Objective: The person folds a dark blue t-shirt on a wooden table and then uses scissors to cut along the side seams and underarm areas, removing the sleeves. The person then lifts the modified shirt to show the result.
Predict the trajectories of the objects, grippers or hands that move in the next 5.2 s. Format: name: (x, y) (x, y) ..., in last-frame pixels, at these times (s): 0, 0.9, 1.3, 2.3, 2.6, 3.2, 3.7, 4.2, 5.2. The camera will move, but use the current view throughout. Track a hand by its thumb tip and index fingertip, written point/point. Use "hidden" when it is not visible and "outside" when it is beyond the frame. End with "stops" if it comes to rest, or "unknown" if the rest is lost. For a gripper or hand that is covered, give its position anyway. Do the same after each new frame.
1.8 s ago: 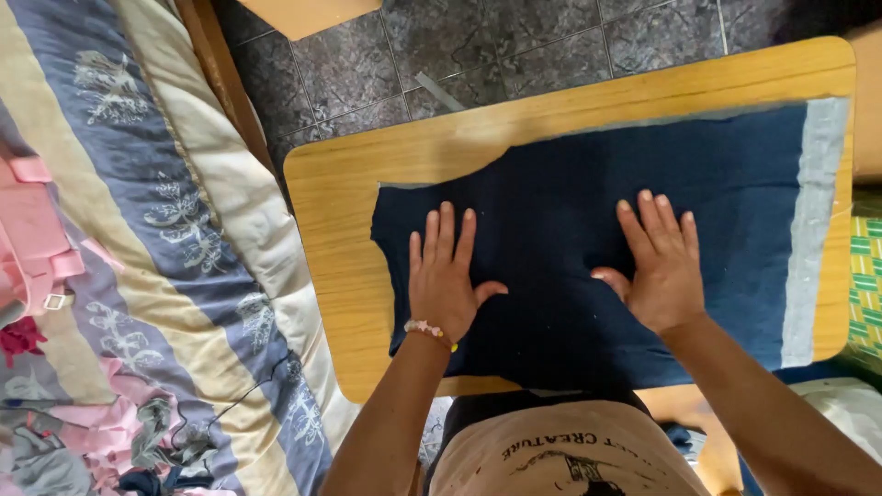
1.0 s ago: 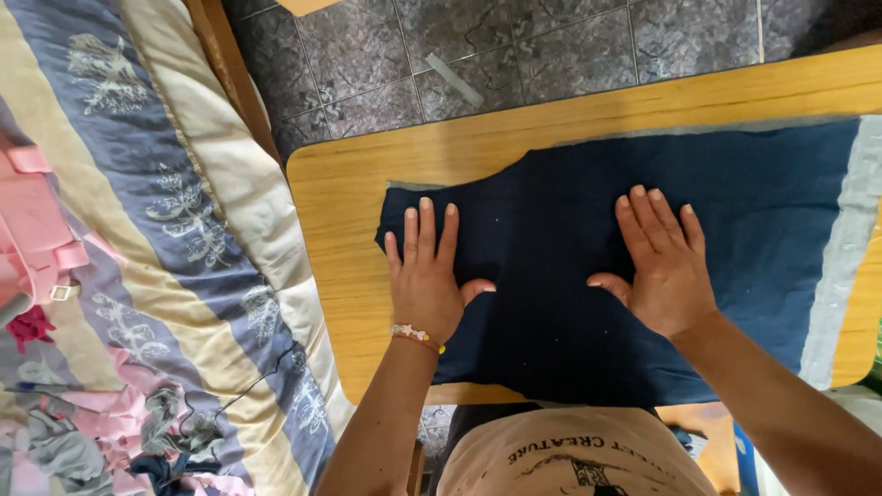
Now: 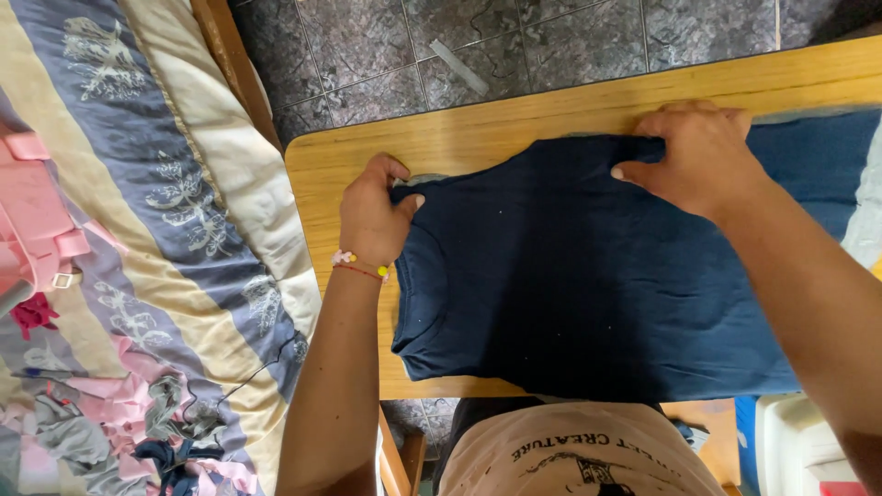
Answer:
dark blue sleeveless t-shirt: (604, 269) (597, 284) (595, 288) (599, 267) (601, 270) (601, 270) (587, 287) (591, 284) (603, 269)
gray fabric piece: (868, 214) (525, 188) (552, 192) (854, 263) (828, 264) stops
left hand: (418, 201)/(403, 178) (396, 235)/(413, 215) (394, 229)/(416, 211) (403, 188)/(389, 156) (537, 231)/(529, 173) (547, 268)/(520, 177) (402, 204)/(388, 186) (394, 198)/(388, 202) (489, 259)/(455, 189)
right hand: (617, 173)/(636, 141) (601, 179)/(585, 197) (592, 198)/(579, 203) (606, 130)/(595, 116) (571, 169)/(566, 158) (548, 220)/(552, 166) (548, 219)/(552, 173) (550, 218)/(553, 173) (518, 264)/(539, 166)

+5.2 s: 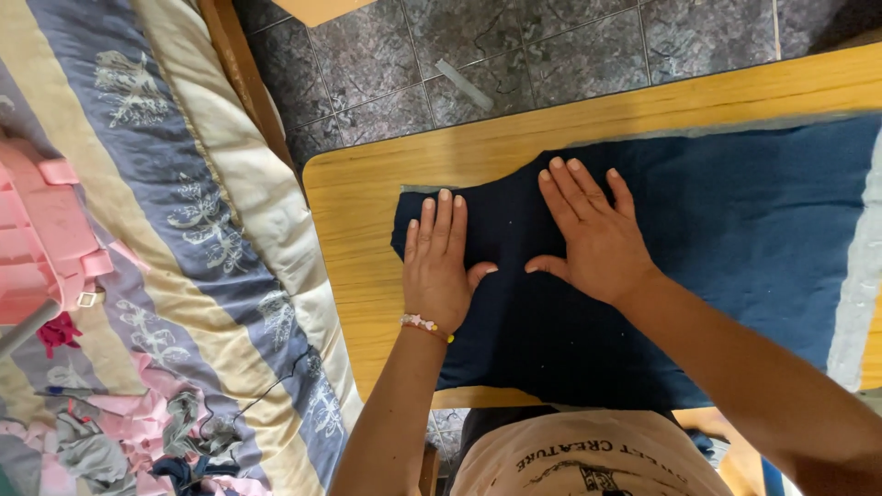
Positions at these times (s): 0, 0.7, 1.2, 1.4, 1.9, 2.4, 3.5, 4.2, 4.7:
dark blue sleeveless t-shirt: (620, 273) (620, 273) (620, 273) (620, 273) (620, 273) (620, 273) (574, 309) (602, 294) (611, 274)
gray fabric piece: (860, 276) (860, 276) (860, 276) (860, 276) (860, 276) (860, 276) (814, 272) (846, 199) (695, 164)
left hand: (496, 267)/(461, 200) (494, 284)/(455, 214) (505, 294)/(460, 222) (538, 328)/(500, 248) (550, 342)/(523, 267) (564, 353)/(545, 277) (509, 397)/(485, 331) (549, 281)/(509, 208) (522, 194)/(522, 167)
right hand: (524, 271)/(541, 175) (557, 284)/(594, 189) (591, 296)/(643, 201) (625, 294)/(689, 208) (692, 321)/(760, 252) (663, 319)/(730, 238) (660, 404)/(720, 344) (708, 244)/(753, 178) (727, 160)/(736, 142)

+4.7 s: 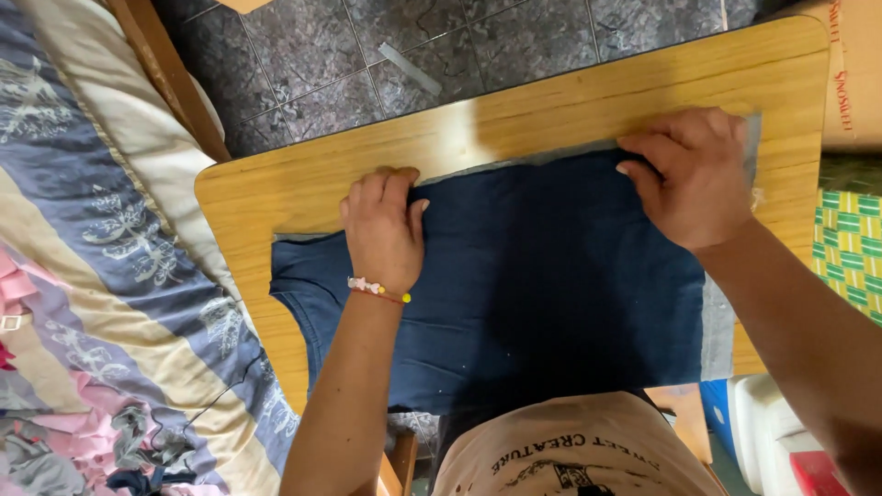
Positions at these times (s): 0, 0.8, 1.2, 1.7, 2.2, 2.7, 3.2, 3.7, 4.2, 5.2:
dark blue sleeveless t-shirt: (507, 282) (491, 290) (487, 293) (489, 293) (480, 295) (479, 305) (476, 297) (475, 296) (482, 293) (487, 297)
left hand: (422, 202)/(417, 175) (420, 206)/(398, 197) (414, 203)/(399, 212) (409, 218)/(392, 208) (386, 218)/(399, 209) (390, 240)/(405, 228) (395, 215)/(396, 207) (396, 203)/(396, 203) (404, 206)/(377, 182) (402, 199)/(388, 184)
right hand: (620, 159)/(626, 141) (640, 180)/(624, 168) (643, 183)/(622, 180) (642, 187)/(624, 181) (648, 190)/(623, 183) (653, 206)/(623, 198) (643, 200)/(616, 189) (639, 191)/(613, 185) (644, 194)/(618, 181) (642, 201)/(613, 195)

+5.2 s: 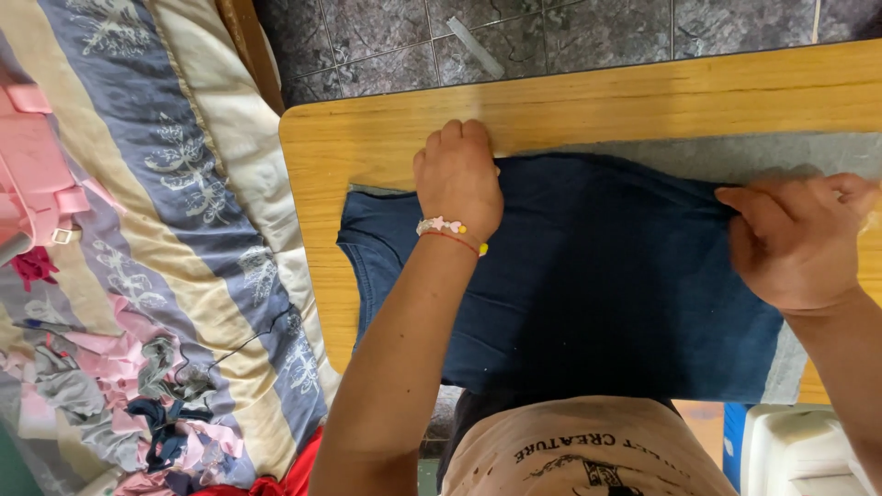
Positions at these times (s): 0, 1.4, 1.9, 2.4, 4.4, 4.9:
dark blue sleeveless t-shirt: (562, 280) (560, 289) (559, 289) (569, 282) (587, 287) (587, 287)
left hand: (487, 167)/(479, 149) (484, 184)/(495, 191) (484, 191)/(501, 181) (507, 191)/(513, 181) (499, 171)/(506, 151) (473, 284)/(414, 228)
right hand: (752, 203)/(721, 193) (742, 227)/(709, 222) (738, 232)/(708, 220) (863, 368)/(860, 347) unknown

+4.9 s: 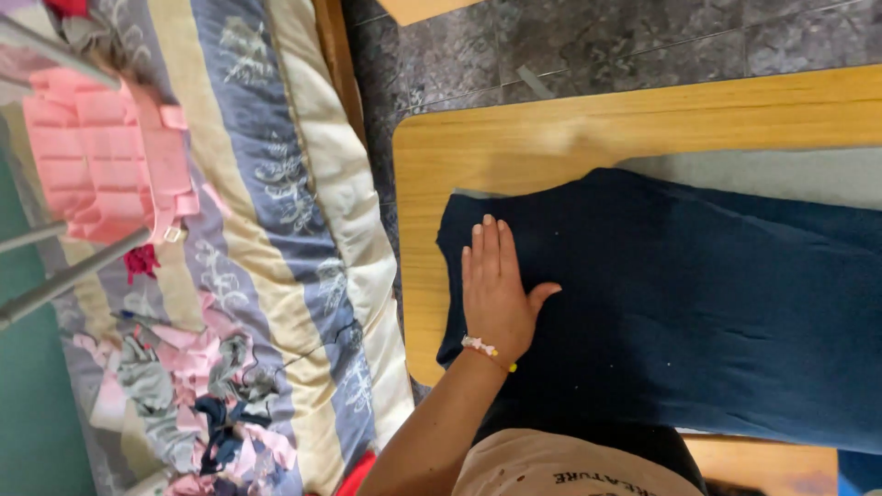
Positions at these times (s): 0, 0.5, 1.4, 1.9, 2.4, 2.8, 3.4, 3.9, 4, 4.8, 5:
dark blue sleeveless t-shirt: (668, 310) (660, 306) (579, 266) (578, 231) (577, 229) (569, 232) (532, 241) (501, 243) (497, 239) (500, 250) (499, 251)
gray fabric piece: (779, 175) (766, 180) (772, 344) (781, 343) (710, 291) (690, 326) (686, 376) (709, 345) stops
black and red scissors: hidden (772, 247) (703, 352) (643, 275) (709, 343) (732, 314) (829, 353) (828, 325) (821, 319) (790, 276) (779, 271)
left hand: (560, 284)/(505, 223) (563, 261)/(474, 214) (604, 189)/(642, 73) (595, 365)/(548, 282) (535, 388)/(506, 311) (469, 354)/(415, 307) (465, 370)/(451, 303) (698, 305)/(669, 289) (689, 290)/(661, 282) (660, 280)/(667, 290) (653, 281)/(661, 288)

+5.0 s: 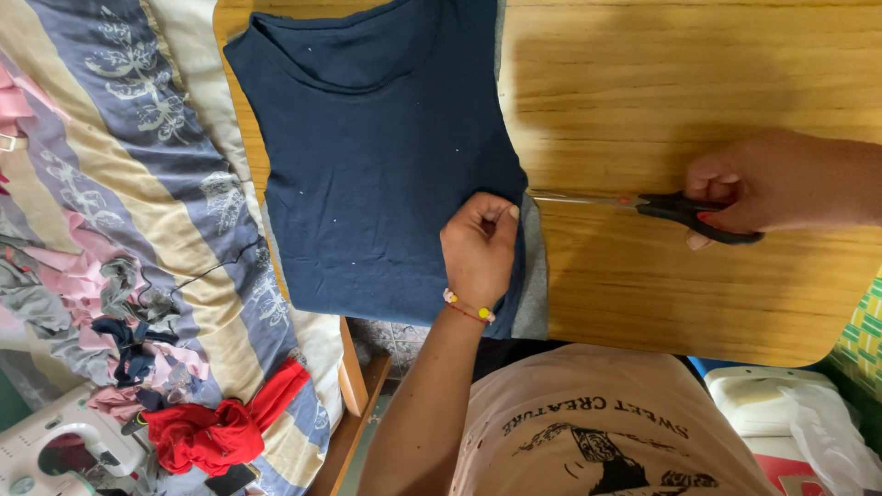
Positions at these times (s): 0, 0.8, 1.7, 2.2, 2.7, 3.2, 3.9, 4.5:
black and red scissors: (634, 201) (623, 193) (620, 189) (623, 189) stops
left hand: (509, 211)/(514, 219) (502, 213)/(509, 217) (495, 213)/(501, 215) stops
right hand: (693, 242)/(710, 227) (682, 227)/(702, 215) (682, 220)/(710, 206) (682, 222)/(707, 212) (680, 222)/(709, 211) (683, 225)/(711, 210) (690, 216)/(708, 207) (681, 232)/(711, 219)

